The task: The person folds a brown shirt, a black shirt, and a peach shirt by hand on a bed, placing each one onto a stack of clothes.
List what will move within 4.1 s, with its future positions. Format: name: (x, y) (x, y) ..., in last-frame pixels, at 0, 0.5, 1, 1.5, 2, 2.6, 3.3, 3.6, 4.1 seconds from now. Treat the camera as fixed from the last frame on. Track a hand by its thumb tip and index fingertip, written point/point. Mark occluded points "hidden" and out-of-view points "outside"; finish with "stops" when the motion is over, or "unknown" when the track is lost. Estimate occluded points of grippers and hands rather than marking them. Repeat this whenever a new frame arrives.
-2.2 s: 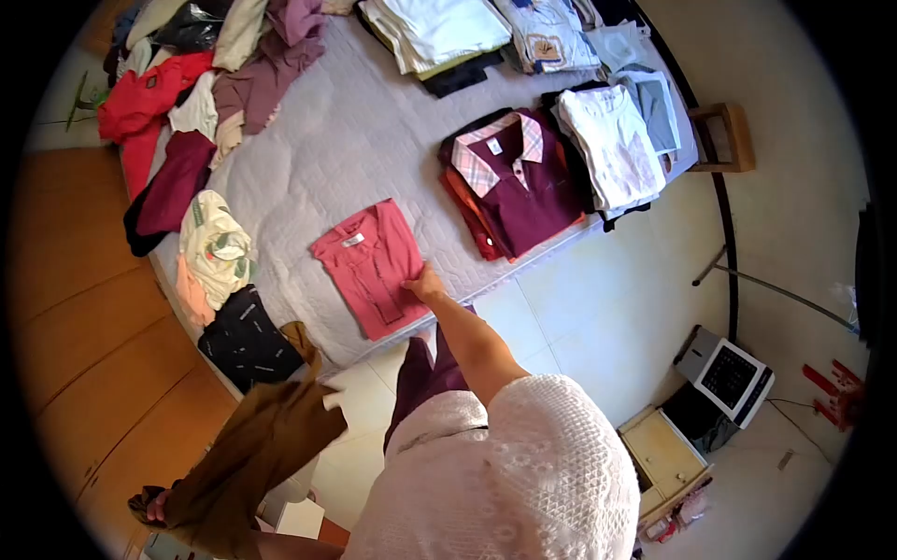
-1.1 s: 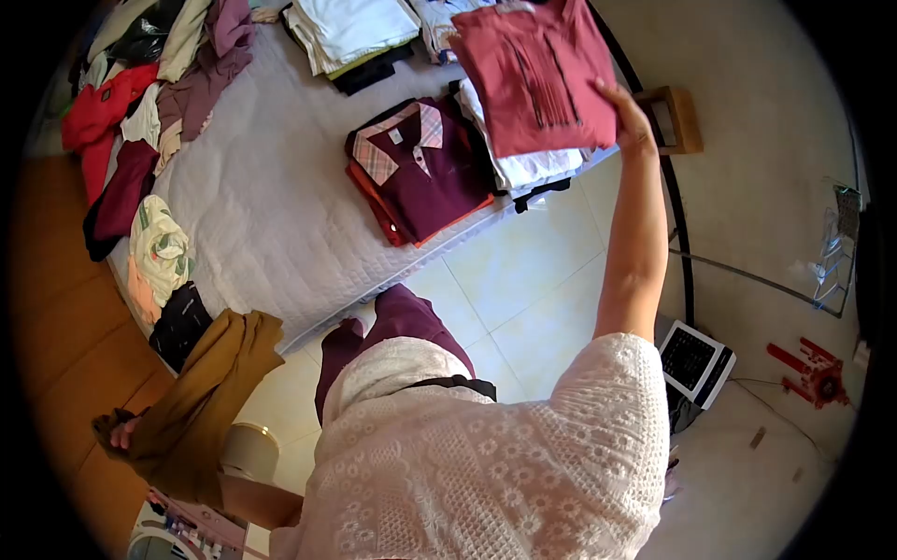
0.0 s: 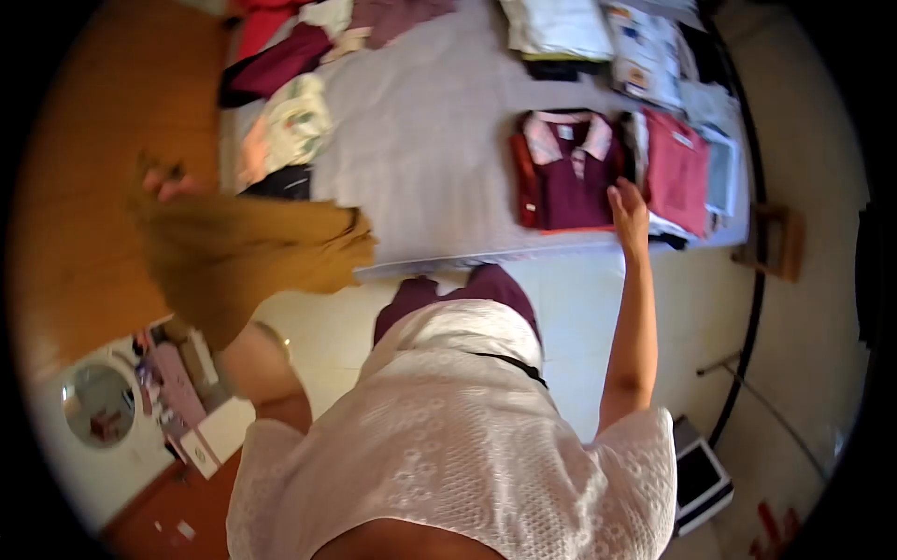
brown long-sleeved shirt: (245, 252) (168, 315) (267, 225) (278, 243) (289, 287) (262, 267) (265, 279) (214, 265) (134, 288)
left hand: (148, 207)/(146, 194) (86, 366)/(76, 368) (208, 326)/(213, 308) (257, 265)/(244, 228) (146, 229)/(166, 209) (115, 275)/(126, 256) (283, 305)/(304, 240) (136, 222)/(169, 186) (57, 248)/(89, 227)
right hand: (605, 188)/(609, 182) (327, 212)/(291, 216) (333, 134)/(276, 114) (245, 291)/(250, 265) (340, 229)/(327, 167) (429, 191)/(429, 96) (181, 312)/(162, 150) (401, 197)/(318, 129) (366, 240)/(386, 197)

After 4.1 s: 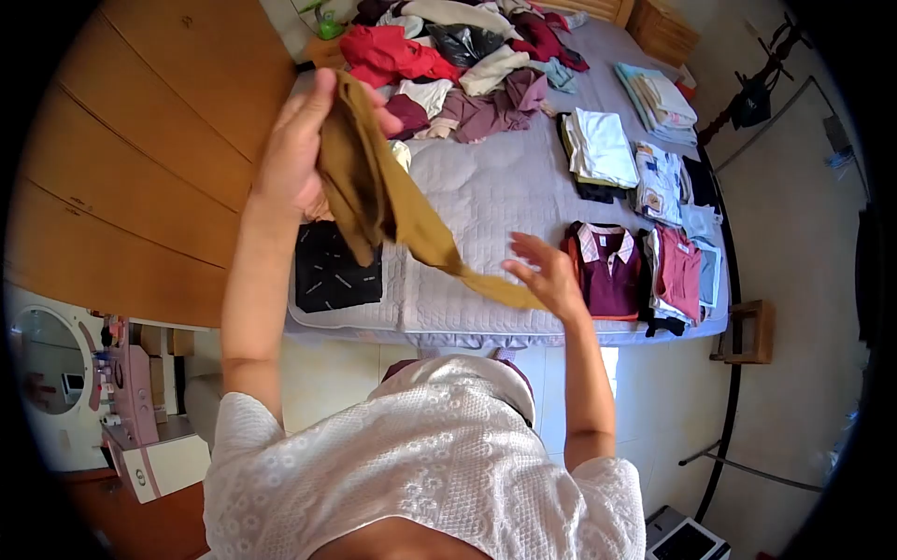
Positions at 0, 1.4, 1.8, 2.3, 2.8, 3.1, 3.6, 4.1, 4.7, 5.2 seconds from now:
brown long-sleeved shirt: (378, 189) (464, 146) (470, 148) (465, 180) (468, 196) (469, 214) (491, 184) (503, 78) (477, 232) (469, 243)
left hand: (314, 68)/(373, 95) (327, 91)/(323, 85) (328, 41)/(342, 42) (334, 102)/(330, 97) (351, 128)/(349, 135) (356, 156)/(352, 164) (392, 107)/(380, 117) (403, 46)/(399, 45) (418, 298)/(418, 294) (422, 329)/(418, 312)
right hand: (516, 272)/(531, 246) (578, 52)/(607, 52) (611, 110)/(612, 112) (625, 135)/(641, 136) (622, 159)/(636, 159) (617, 191)/(627, 189) (598, 109)/(602, 107) (629, 79)/(628, 75) (516, 298)/(516, 294) (502, 288)/(500, 277)

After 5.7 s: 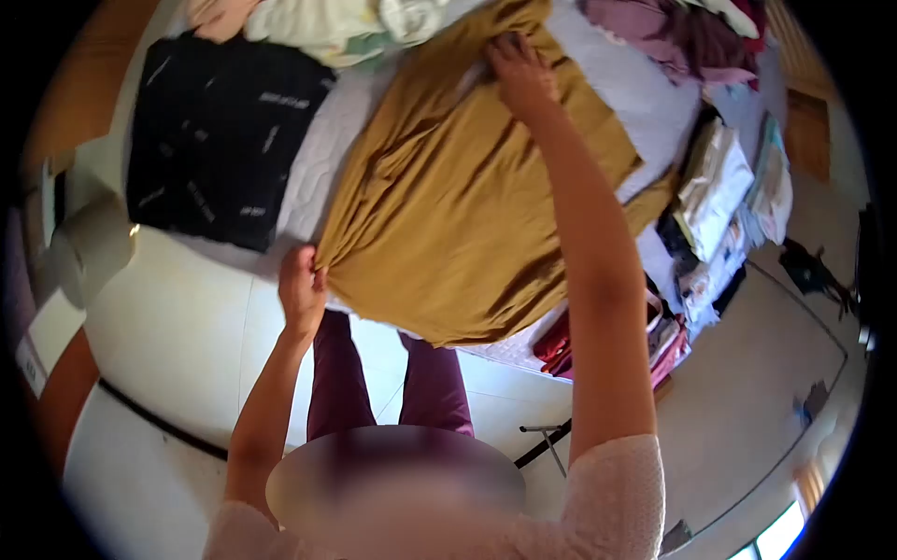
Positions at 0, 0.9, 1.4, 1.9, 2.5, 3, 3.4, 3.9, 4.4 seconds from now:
brown long-sleeved shirt: (462, 203) (496, 205) (467, 177) (476, 193) (453, 215) (499, 235) (512, 224) (517, 219) (519, 220)
left hand: (319, 264)/(313, 249) (332, 268)/(321, 241) (331, 270)/(324, 236) (335, 266)/(328, 243) (340, 257)/(328, 246) (384, 312)/(381, 296) (413, 311)/(398, 285) (415, 310)/(397, 291) (414, 312)/(398, 295)
right hand: (508, 70)/(487, 42) (479, 350)/(484, 336) outside outside (487, 94)/(472, 76) (562, 131)/(558, 122) (538, 74)/(547, 64) (613, 46)/(619, 47) (604, 67)/(617, 71)

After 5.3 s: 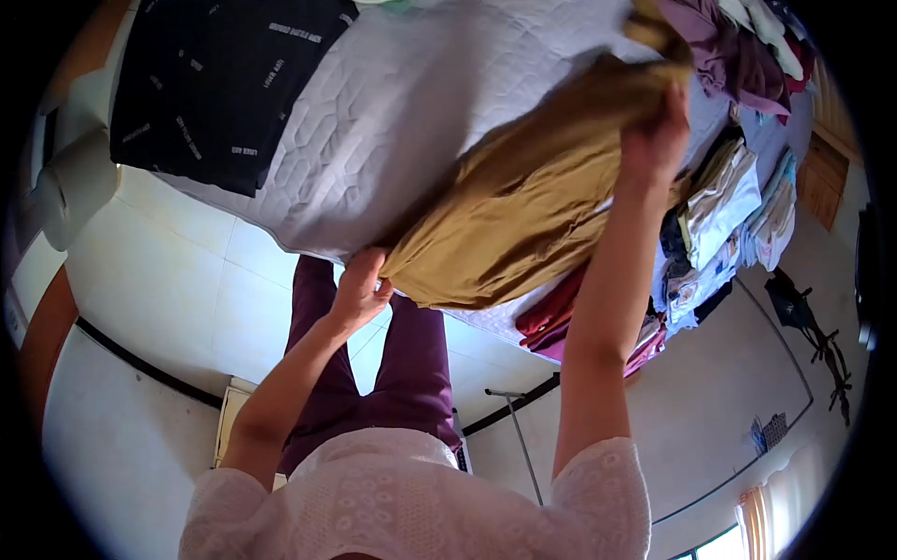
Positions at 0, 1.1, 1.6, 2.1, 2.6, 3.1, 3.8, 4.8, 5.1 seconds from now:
brown long-sleeved shirt: (526, 196) (522, 207) (518, 204) (527, 204) (526, 191) (513, 196) (500, 195) (505, 191) (507, 189)
left hand: (386, 274)/(387, 252) (388, 276)/(380, 265) (385, 273)/(375, 265) (390, 265)/(378, 236) (386, 260)/(374, 223) (369, 261)/(355, 241) (445, 291)/(438, 291) (414, 295)/(422, 296) (419, 301)/(423, 302)
right hand: (667, 80)/(662, 61) (621, 98)/(618, 96) (619, 95)/(619, 94) (624, 73)/(620, 53) (654, 57)/(666, 49) (665, 155)/(677, 148) (631, 202)/(629, 206) (622, 157)/(636, 143) (646, 143)/(651, 132)

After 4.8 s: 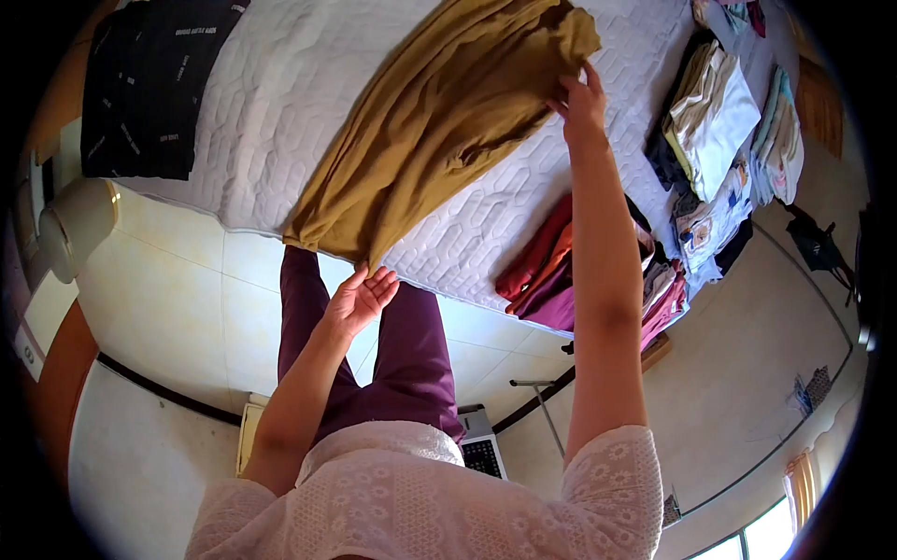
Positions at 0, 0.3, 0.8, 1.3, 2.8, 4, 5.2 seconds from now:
brown long-sleeved shirt: (435, 126) (432, 121) (441, 144) (443, 143) (444, 131) (426, 123) (428, 126)
left hand: (362, 262)/(372, 263) (367, 268)/(374, 269) (381, 280)/(386, 288) (379, 275)/(378, 267) (415, 281)/(417, 260) (414, 223)/(420, 201) (405, 127)/(388, 136)
right hand: (567, 65)/(584, 52) (590, 42)/(596, 35) (607, 171)/(629, 163) (566, 158)/(571, 151) (558, 108)/(570, 107) (625, 154)/(633, 165) (420, 211)/(437, 206)

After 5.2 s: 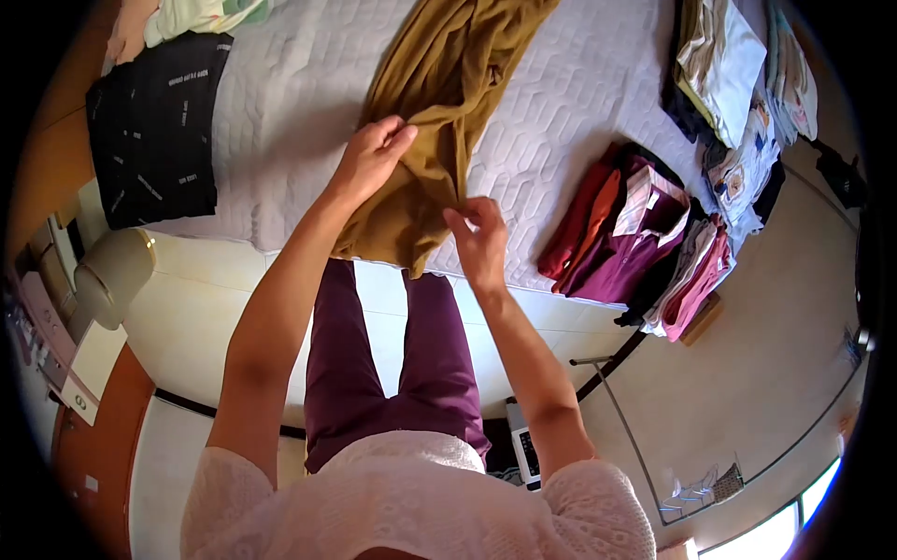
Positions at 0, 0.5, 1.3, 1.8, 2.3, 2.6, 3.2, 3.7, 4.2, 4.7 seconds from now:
brown long-sleeved shirt: (437, 119) (452, 101) (459, 69) (444, 94) (445, 95) (440, 97) (435, 115) (427, 154) (436, 184) (434, 126)
left hand: (414, 125)/(400, 137) (396, 164)/(387, 156) (393, 180)/(383, 168) (367, 184)/(354, 169) (356, 220)/(360, 217) (354, 229)/(356, 224) (348, 211)/(329, 195) (349, 290)/(352, 273) (325, 171)/(367, 193) (363, 142)/(345, 128)
right hand: (446, 205)/(463, 197) (508, 149)/(510, 142) outside (461, 151)/(471, 132) (466, 241)/(468, 202) (440, 243)/(444, 223) (479, 206)/(497, 193) (438, 306)/(430, 290) (522, 222)/(478, 211) (476, 200)/(486, 189)

